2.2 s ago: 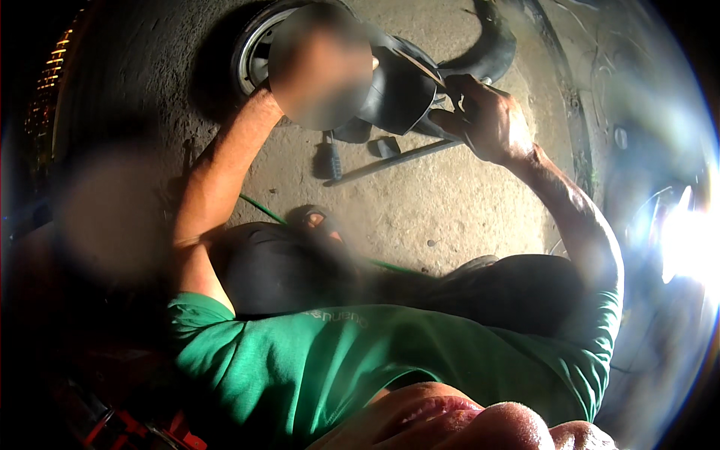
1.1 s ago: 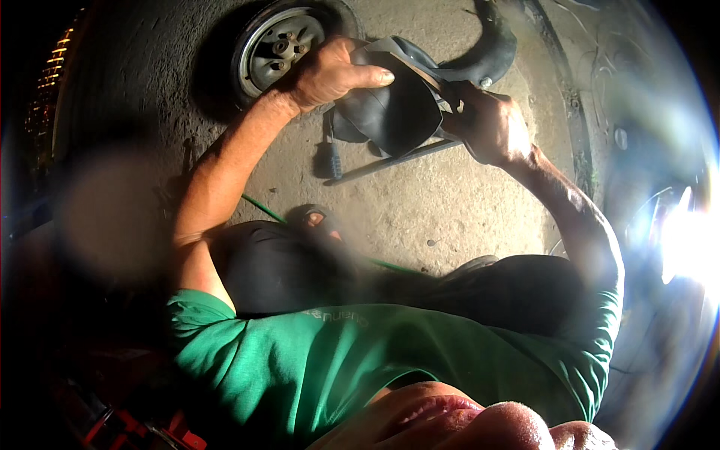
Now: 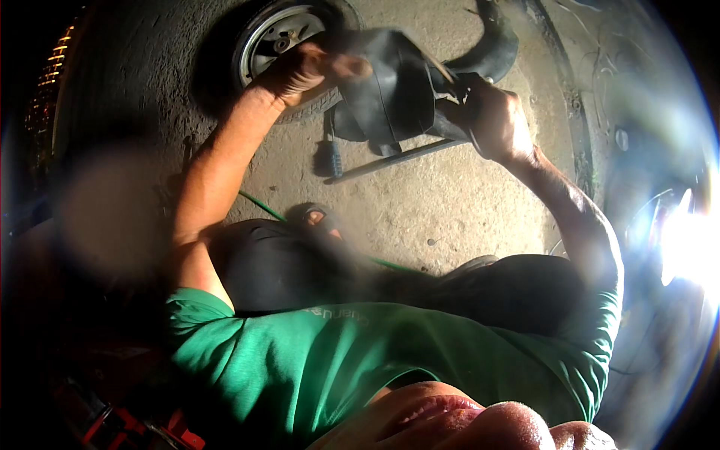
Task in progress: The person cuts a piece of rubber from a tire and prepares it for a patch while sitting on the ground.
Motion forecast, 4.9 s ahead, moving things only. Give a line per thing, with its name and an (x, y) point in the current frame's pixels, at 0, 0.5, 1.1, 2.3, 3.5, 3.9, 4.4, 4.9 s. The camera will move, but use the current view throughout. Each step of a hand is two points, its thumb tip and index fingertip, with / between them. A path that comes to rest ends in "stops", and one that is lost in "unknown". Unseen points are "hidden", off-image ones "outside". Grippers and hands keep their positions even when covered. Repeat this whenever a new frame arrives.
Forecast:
large metal scissors: (452, 81) (460, 77) (451, 73) (443, 89) (440, 91) stops
large black rubber patch: (385, 88) (394, 58) (383, 66) (374, 89) (373, 104) (363, 101) (364, 104) (369, 107)
left hand: (361, 74)/(375, 60) (374, 55)/(374, 54) (400, 59)/(384, 75) (373, 65)/(353, 61) (377, 76)/(369, 62) (387, 80)/(381, 69) (392, 78)/(391, 76) (395, 88)/(396, 77)
right hand: (439, 108)/(444, 83) (441, 96)/(452, 72) (441, 98)/(447, 73) (435, 114)/(448, 93) (433, 119)/(445, 95) (433, 121)/(443, 92) (436, 120)/(446, 96) (429, 122)/(445, 101)

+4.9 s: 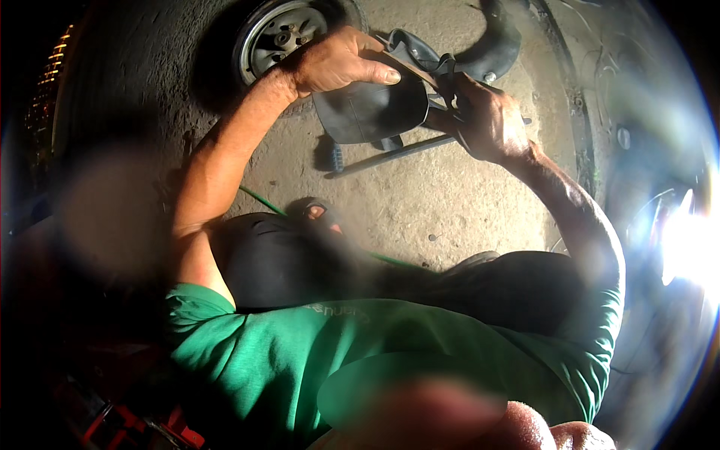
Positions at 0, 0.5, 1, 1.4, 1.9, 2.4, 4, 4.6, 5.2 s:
large metal scissors: (438, 87) (451, 81) (451, 75) (450, 78) (444, 80) (467, 71) (494, 49) (483, 48) (486, 46)
large black rubber patch: (371, 101) (387, 73) (390, 54) (388, 58) (384, 67) (395, 62) (423, 59) (421, 66) (422, 67)
left hand: (398, 82)/(399, 71) (372, 82)/(372, 55) (378, 52)/(380, 43) (389, 46)/(391, 43) (387, 60)/(389, 58) (386, 52)/(390, 47) (386, 48)/(397, 41) (403, 56)/(412, 52) (403, 49)/(410, 50)
right hand: (432, 117)/(449, 96) (441, 102)/(449, 83) (439, 91)/(451, 82) (436, 99)/(456, 93) (431, 104)/(456, 100) (445, 80)/(446, 80) (464, 67)/(456, 46) (457, 72)/(448, 46) (447, 76)/(446, 51)

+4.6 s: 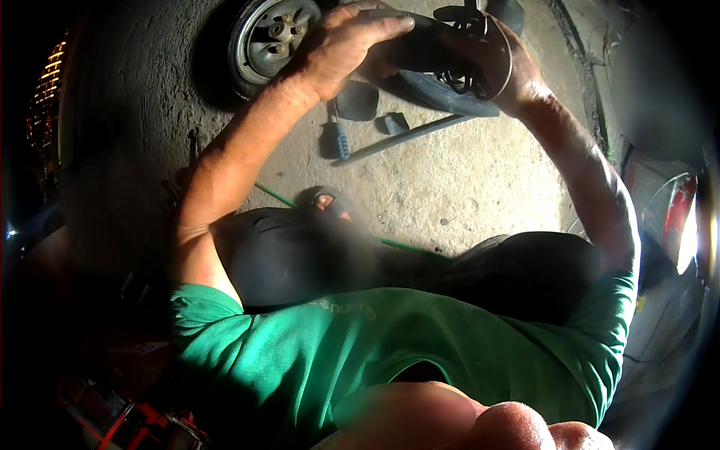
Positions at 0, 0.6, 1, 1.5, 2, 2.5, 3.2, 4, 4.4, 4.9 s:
large metal scissors: (481, 22) (484, 19) (483, 20) (471, 20) (470, 18) (491, 17) (492, 16) (432, 35) (431, 35) (464, 31)
large black rubber patch: (416, 45) (417, 45) (420, 43) (420, 43) (430, 38) (432, 25) (430, 26) outside outside (385, 8)
left hand: (395, 35)/(405, 31) (394, 28)/(402, 29) (385, 28)/(391, 23) (406, 38)/(412, 27) (413, 57)/(409, 50) (383, 52)/(392, 13) (435, 46)/(435, 23) (371, 4)/outside (385, 6)/outside (391, 2)/(394, 1)
right hand: (457, 49)/(445, 22) (445, 54)/(441, 27) (445, 39)/(444, 13) (436, 41)/(437, 17) (444, 41)/(443, 14) (456, 35)/(448, 9) (456, 37)/(447, 12) (414, 80)/(429, 24) (414, 73)/(432, 38) (438, 47)/(445, 43)

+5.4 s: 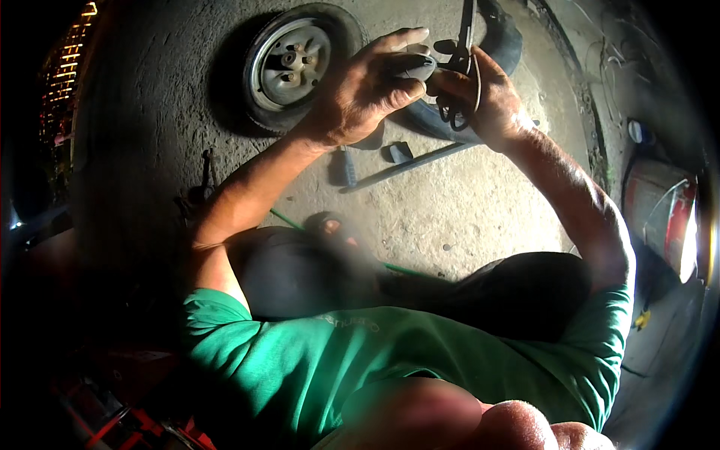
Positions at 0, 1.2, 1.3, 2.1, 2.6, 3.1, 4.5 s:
large metal scissors: (465, 56) (466, 60) (475, 55) (476, 111) (465, 107) (462, 77) (484, 52)
large black rubber patch: (408, 67) (399, 100) (396, 102) (421, 123) stops
small black rubber patch: (368, 137) (368, 137) (368, 137) (368, 137) (359, 133) (402, 105) (396, 74)
left hand: (422, 90)/(428, 39) (394, 68)/(400, 48) (393, 75)/(396, 53) (365, 139)/(369, 117) (350, 133)/(355, 113) (406, 86)/(405, 92) (367, 58)/(384, 54)
right hand: (439, 83)/(431, 55) (448, 77)/(443, 56) (450, 71)/(446, 49) (465, 128)/(465, 114) (454, 130)/(454, 115) (449, 92)/(440, 82) (473, 62)/(454, 55)

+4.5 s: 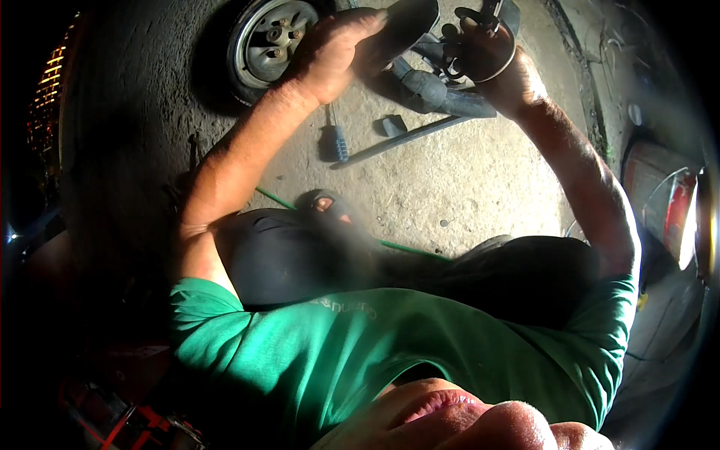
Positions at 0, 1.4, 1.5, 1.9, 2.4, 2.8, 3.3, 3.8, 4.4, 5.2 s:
large metal scissors: (491, 22) (459, 26) (461, 28) (472, 24) (494, 19) (481, 34) (441, 43) (448, 45) (494, 133) (488, 154)
large black rubber patch: (424, 90) (424, 90) (424, 90) (424, 90) (424, 90) (424, 90) (424, 90) (424, 90) (424, 90) (391, 75)
small black rubber patch: (399, 32) (406, 38) (414, 36) (431, 38) (427, 45) (409, 25) (373, 9) (384, 8) (352, 71) (277, 105)
left hand: (365, 23)/(383, 20) (408, 41)/(402, 29) (418, 44)/(414, 32) (419, 49)/(419, 36) (410, 45)/(414, 30) (397, 30)/(403, 12) (379, 22)/(388, 2) (385, 23)/(399, 1) (373, 56)/(384, 49) (371, 99)/(380, 103)
right hand: (479, 31)/(458, 24) (416, 74)/(431, 16) (428, 65)/(427, 18) (421, 62)/(437, 11) (450, 42)/(458, 8) (439, 61)/(447, 24) (426, 93)/(434, 36) (434, 78)/(444, 48) (495, 146)/(498, 136) (427, 93)/(441, 68)

